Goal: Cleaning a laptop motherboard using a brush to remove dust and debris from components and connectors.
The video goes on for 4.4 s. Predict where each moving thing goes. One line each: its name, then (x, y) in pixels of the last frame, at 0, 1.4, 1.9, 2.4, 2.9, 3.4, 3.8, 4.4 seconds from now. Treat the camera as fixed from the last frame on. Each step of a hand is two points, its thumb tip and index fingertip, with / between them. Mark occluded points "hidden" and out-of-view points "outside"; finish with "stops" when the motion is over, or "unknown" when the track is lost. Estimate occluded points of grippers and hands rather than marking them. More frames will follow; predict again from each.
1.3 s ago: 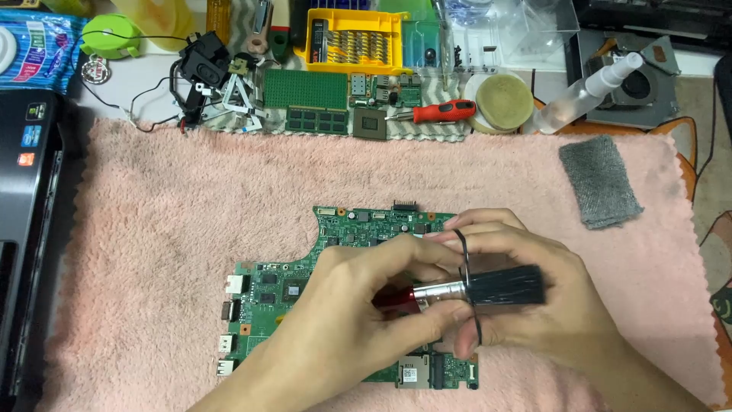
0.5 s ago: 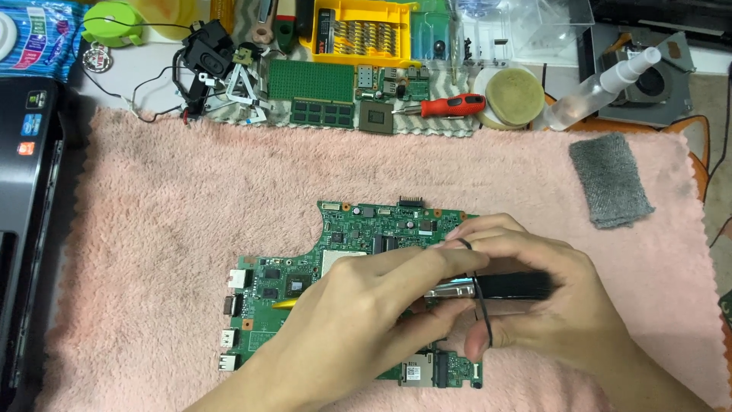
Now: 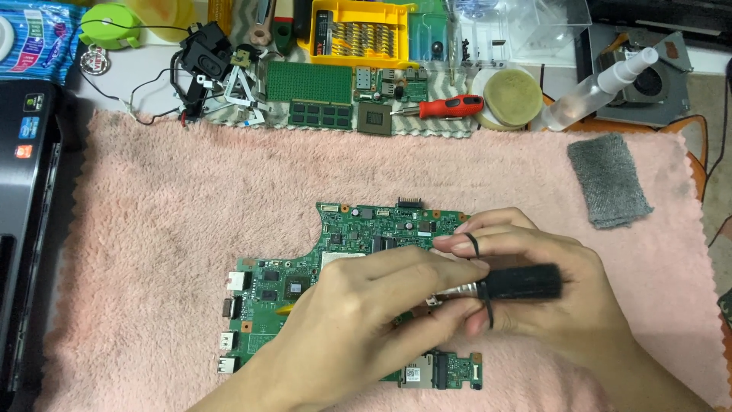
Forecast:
paintbrush with red and yellow handle: (452, 294) (423, 242) (383, 279) (425, 279) (432, 362) (460, 295) (490, 289) (408, 311)
black rubber band: (483, 286) (475, 253) (469, 254) (498, 243) (521, 347) (483, 348) (456, 346) (473, 301)
left hand: (471, 314)/(484, 278) (445, 251)/(452, 225) (417, 221)/(422, 235) (458, 273)/(445, 245) (500, 364)/(492, 333) (431, 311)/(411, 322) (438, 332)/(473, 277) (463, 308)/(456, 268)
right hand: (472, 330)/(462, 250) (498, 282)/(505, 296) (485, 311)/(513, 319) (499, 261)/(528, 216) (568, 368)/(549, 267) (469, 372)/(452, 368) (469, 368)/(443, 378) (499, 363)/(478, 357)

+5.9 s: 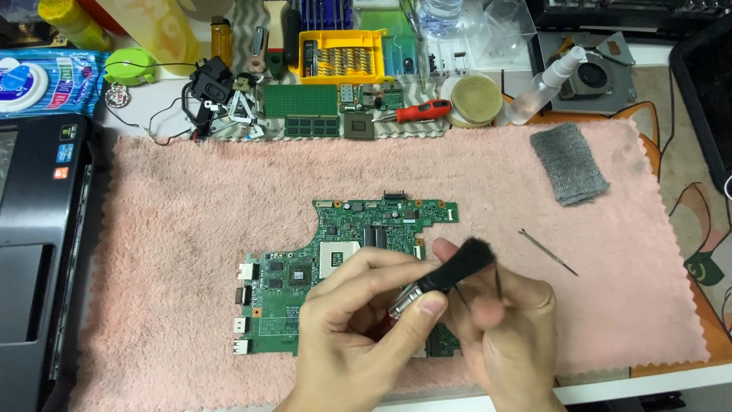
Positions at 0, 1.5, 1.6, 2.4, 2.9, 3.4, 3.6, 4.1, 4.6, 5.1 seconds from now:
paintbrush with red and yellow handle: (397, 310) (402, 301) (405, 300) (405, 239) (456, 259) (456, 264) (448, 261) (444, 258) (447, 271) (443, 277)
black rubber band: (461, 294) (452, 288) (452, 284) (412, 213) (418, 229) (411, 249) (402, 239) (409, 225) (418, 242) (414, 251)
left hand: (439, 300)/(439, 267) (451, 305)/(455, 260) (454, 304)/(457, 255) (429, 234)/(415, 198) (382, 221)/(398, 205) (381, 236)/(377, 197) (377, 222)/(356, 174) (380, 223)/(337, 162) (389, 230)/(362, 180) (397, 227)/(344, 220)
right hand: (489, 309)/(453, 253) (456, 293)/(464, 271) (459, 292)/(463, 266) (431, 340)/(411, 235) (489, 291)/(467, 259) (492, 292)/(467, 269) (484, 290)/(465, 261) (469, 292)/(447, 274) (469, 298)/(452, 288) (464, 306)/(450, 293)

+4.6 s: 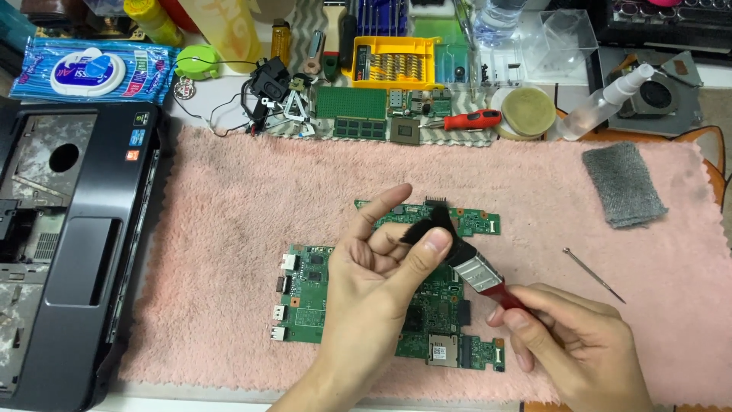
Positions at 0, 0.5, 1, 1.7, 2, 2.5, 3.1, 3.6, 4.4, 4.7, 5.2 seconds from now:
paintbrush with red and yellow handle: (491, 286) (486, 292) (496, 287) (492, 292) (491, 299) (490, 299) (524, 275) (547, 270) (548, 288) (546, 297) (555, 307)
black rubber band: (462, 254) (457, 262) (467, 255) (464, 259) (463, 271) (462, 268) (467, 261) (489, 276) (487, 289) (486, 293) (493, 299)
left hand: (439, 239)/(411, 188) (446, 237)/(391, 225) (442, 241)/(399, 217) (456, 235)/(426, 193) (462, 242)/(418, 222) (457, 235)/(441, 218) (453, 254)/(427, 197) (478, 290)/(458, 225) (489, 298)/(467, 216) (487, 300)/(458, 207) (496, 312)/(460, 219)
right hand: (509, 316)/(491, 304) (503, 324)/(489, 309) (517, 319)/(498, 300) (513, 324)/(498, 300) (512, 329)/(496, 309) (514, 330)/(496, 308) (601, 300)/(597, 264) (553, 270)/(529, 253) (553, 301)/(535, 277) (547, 309)/(535, 290) (559, 322)/(550, 303)

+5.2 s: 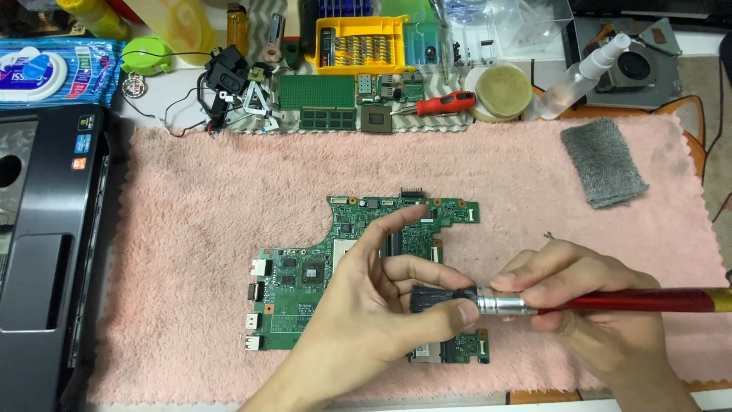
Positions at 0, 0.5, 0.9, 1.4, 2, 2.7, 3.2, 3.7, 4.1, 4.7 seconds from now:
paintbrush with red and yellow handle: (532, 302) (557, 206) (518, 179) (488, 179) (547, 181) (557, 222) (545, 220) (508, 238) (515, 232) (523, 269)
black rubber band: (469, 296) (503, 220) (473, 190) (458, 194) (493, 223) (515, 248) (501, 240) (455, 230) (461, 222) (461, 245)
left hand: (471, 312)/(434, 212) (376, 254)/(351, 181) (342, 309)/(336, 276) (342, 310)/(338, 277) (347, 283)/(347, 272) (433, 243)/(428, 189) (437, 206)/(429, 181) (393, 179)/(395, 172) stops
right hand: (537, 317)/(528, 298) (560, 193)/(545, 192) (495, 184)/(491, 174) (473, 192)/(470, 175) (522, 177)/(504, 179) (554, 201)/(541, 213) (545, 202)/(530, 206) (508, 252)/(487, 237) (522, 229)/(503, 230) (489, 265)/(471, 246)

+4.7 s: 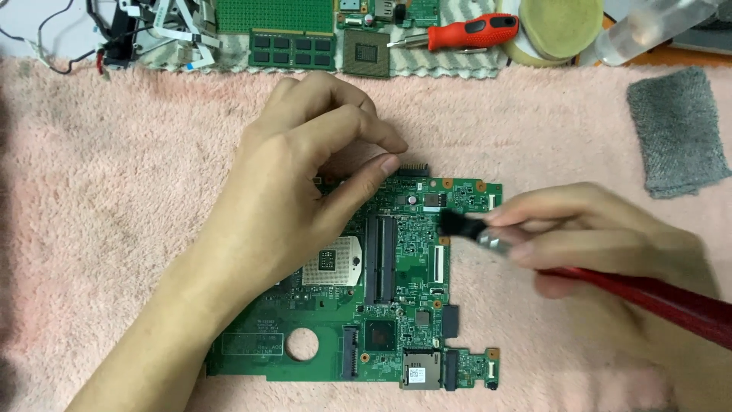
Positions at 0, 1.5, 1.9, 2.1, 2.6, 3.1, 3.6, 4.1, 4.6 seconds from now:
paintbrush with red and yellow handle: (551, 269) hidden (624, 169) (627, 166) (656, 168) (628, 178) (600, 204) (618, 209) (669, 194)
black rubber band: (472, 230) hidden (594, 178) (589, 176) (582, 187) (518, 229) (521, 240) (539, 248) (550, 216)
left hand: (395, 158)/(399, 149) (291, 270)/(280, 255) (277, 308)/(280, 313) (310, 342)/(309, 289) (285, 349)/(289, 349) (467, 24)/(449, 47) outside outside (427, 11)/outside

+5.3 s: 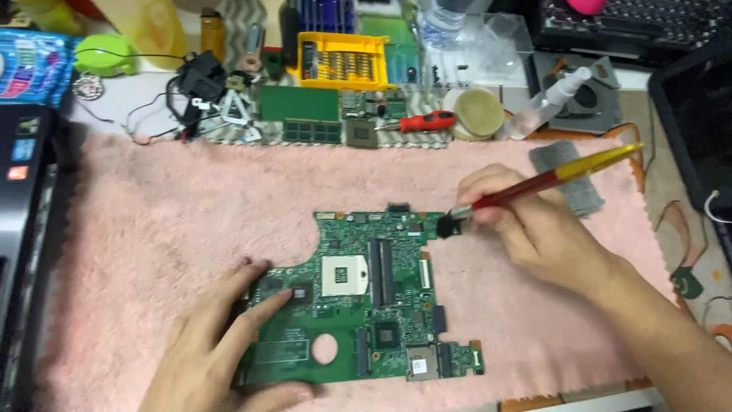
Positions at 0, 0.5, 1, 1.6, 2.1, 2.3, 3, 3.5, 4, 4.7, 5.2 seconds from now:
paintbrush with red and yellow handle: (494, 200) (487, 207) (482, 228) (470, 206) (497, 222) (501, 216) (491, 193) (500, 192) (484, 205) (465, 194) (426, 200)
right hand: (481, 209)/(463, 201) (470, 222)/(452, 207) (457, 237)/(434, 231) (451, 214)/(435, 208) (485, 235)/(459, 230) (484, 227)/(462, 229) (467, 205)/(455, 202) (471, 205)/(463, 204) (467, 217)/(454, 213) (439, 213)/(422, 207) (413, 220)/(409, 215)

